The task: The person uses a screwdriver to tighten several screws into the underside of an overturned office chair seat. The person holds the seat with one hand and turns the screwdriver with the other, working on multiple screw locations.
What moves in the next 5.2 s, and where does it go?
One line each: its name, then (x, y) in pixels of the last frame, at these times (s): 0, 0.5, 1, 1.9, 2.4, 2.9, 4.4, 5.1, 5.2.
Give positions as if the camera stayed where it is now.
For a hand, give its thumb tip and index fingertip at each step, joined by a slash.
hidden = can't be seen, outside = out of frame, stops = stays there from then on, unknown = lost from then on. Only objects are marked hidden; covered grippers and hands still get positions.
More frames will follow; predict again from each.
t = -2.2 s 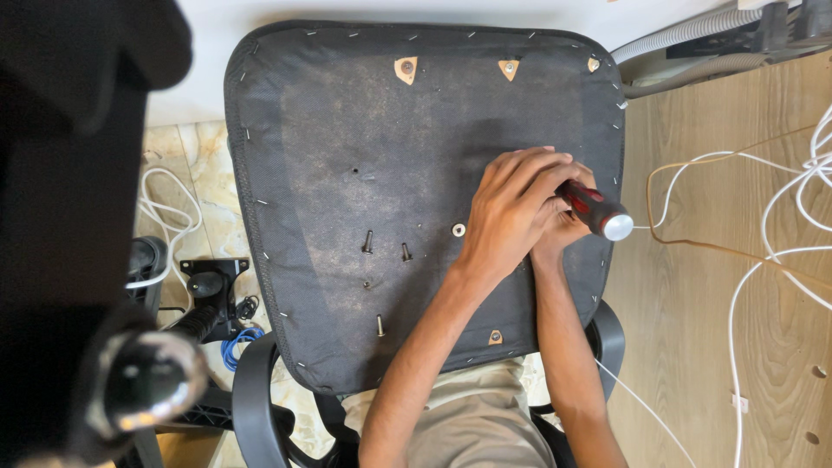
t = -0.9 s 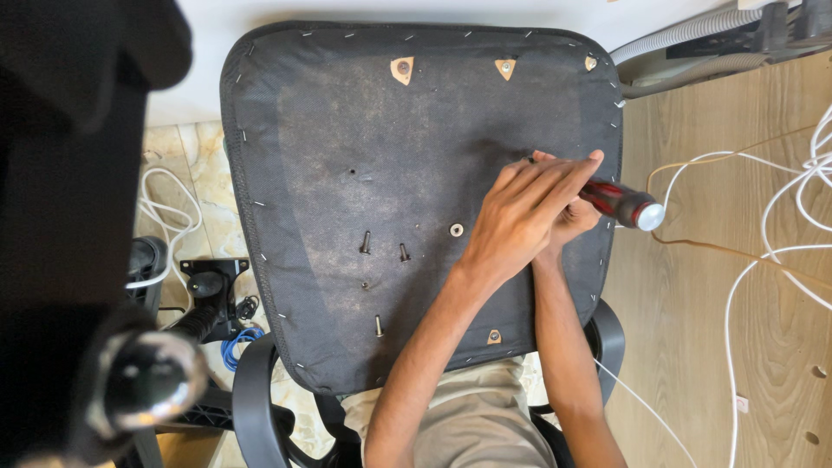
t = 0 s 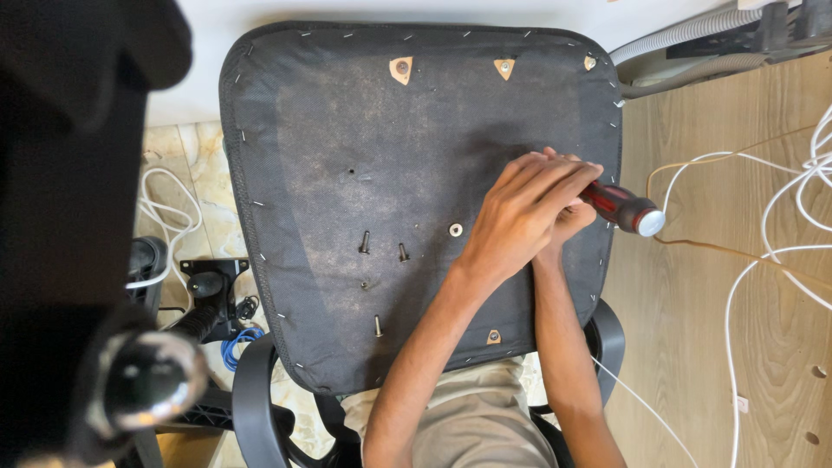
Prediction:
right hand: (547, 176)/(545, 162) (549, 165)/(551, 164) (545, 172)/(546, 177) (548, 168)/(549, 185) (548, 168)/(566, 155) (551, 164)/(548, 174) (550, 167)/(557, 166) (554, 169)/(552, 180) (561, 168)/(556, 183)

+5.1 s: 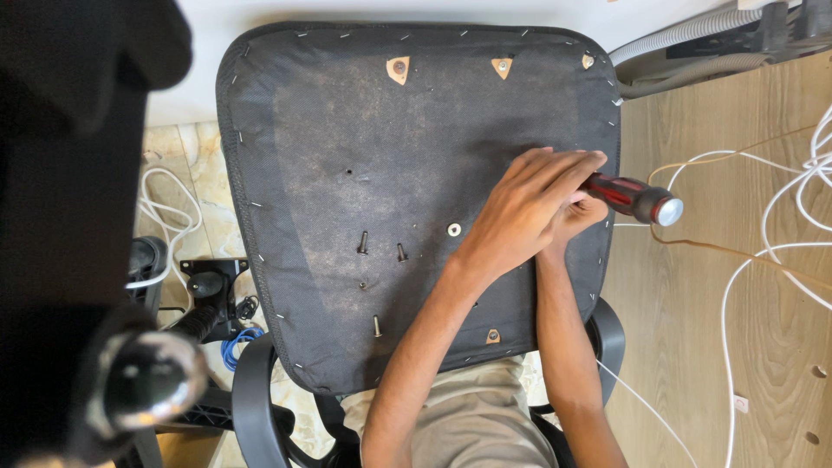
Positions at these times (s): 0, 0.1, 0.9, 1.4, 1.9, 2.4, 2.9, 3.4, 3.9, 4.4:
red and black screwdriver: (607, 189) (609, 187) (610, 180) (607, 183) (611, 189) (593, 185) (603, 190) (613, 192) (608, 184) (584, 198)
left hand: (564, 197)/(594, 156) (562, 192)/(590, 157) (561, 194)/(596, 147) (567, 186)/(586, 162) (567, 194)/(604, 155) (575, 192)/(579, 164) (568, 193)/(588, 163) (565, 196)/(593, 162) (570, 185)/(582, 159) (566, 199)/(585, 142)
right hand: (553, 170)/(551, 180) (560, 168)/(555, 184) (555, 168)/(553, 191) (556, 165)/(553, 183) (551, 165)/(549, 168) (544, 163)/(554, 158) (560, 164)/(554, 172) (551, 169)/(552, 162) (554, 158)/(553, 170) (553, 167)/(549, 170)

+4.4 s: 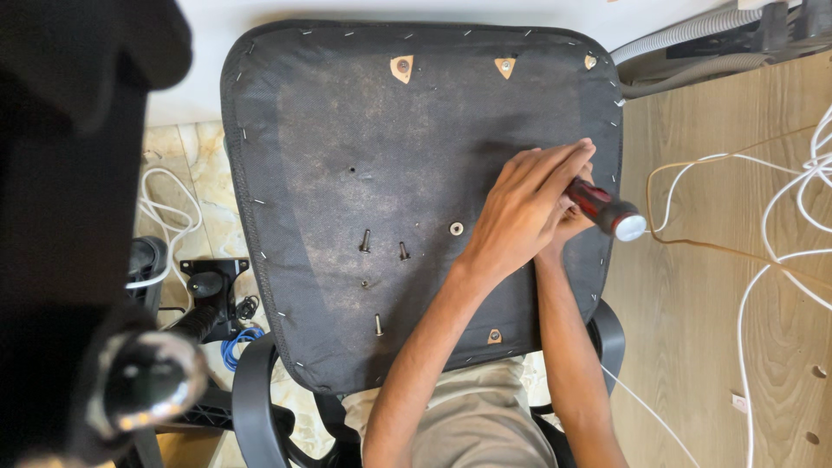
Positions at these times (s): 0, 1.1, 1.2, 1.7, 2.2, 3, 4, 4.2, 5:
red and black screwdriver: (585, 198) (605, 206) (605, 206) (615, 197) (612, 202) (616, 222) (597, 223) (617, 216) (592, 214)
left hand: (568, 199)/(587, 142) (581, 209)/(587, 179) (579, 202)/(582, 176) (583, 202)/(594, 170) (588, 205)/(591, 175) (589, 219)/(597, 189) (584, 235)/(604, 178) (598, 228)/(616, 177) (571, 213)/(581, 181)
right hand: (554, 167)/(550, 170) (555, 167)/(555, 157) (556, 168)/(555, 160) (538, 177)/(543, 170) (560, 169)/(559, 172) (568, 192)/(557, 183) (546, 185)/(550, 180) (544, 184)/(550, 179) (551, 175)/(558, 171)

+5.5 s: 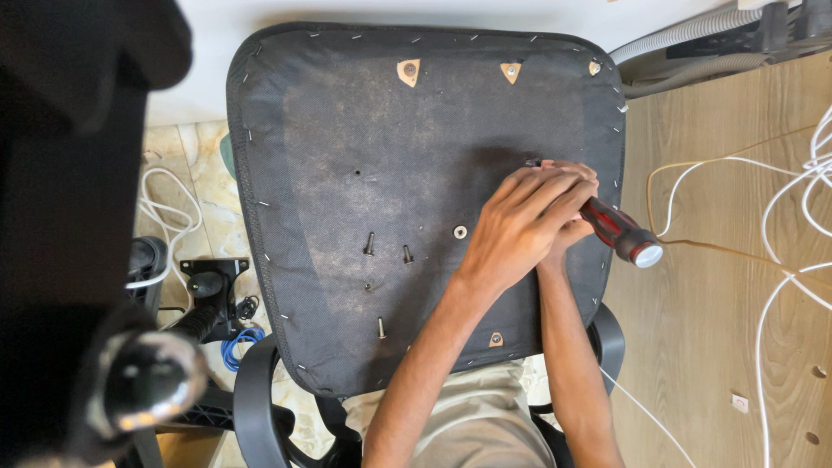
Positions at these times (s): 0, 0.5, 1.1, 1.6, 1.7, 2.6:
red and black screwdriver: (598, 216) (584, 213) (638, 213) (636, 208) (636, 207) (623, 198)
left hand: (578, 219)/(588, 183) (559, 209)/(570, 180) (526, 189)/(535, 152) (540, 205)/(535, 180) (535, 230)/(532, 199) (509, 252)/(499, 220)
right hand: (546, 172)/(555, 168) (539, 176)/(548, 171) (608, 172)/(609, 171) (611, 168)/(613, 167) (608, 169)/(612, 166) (591, 163)/(595, 164)

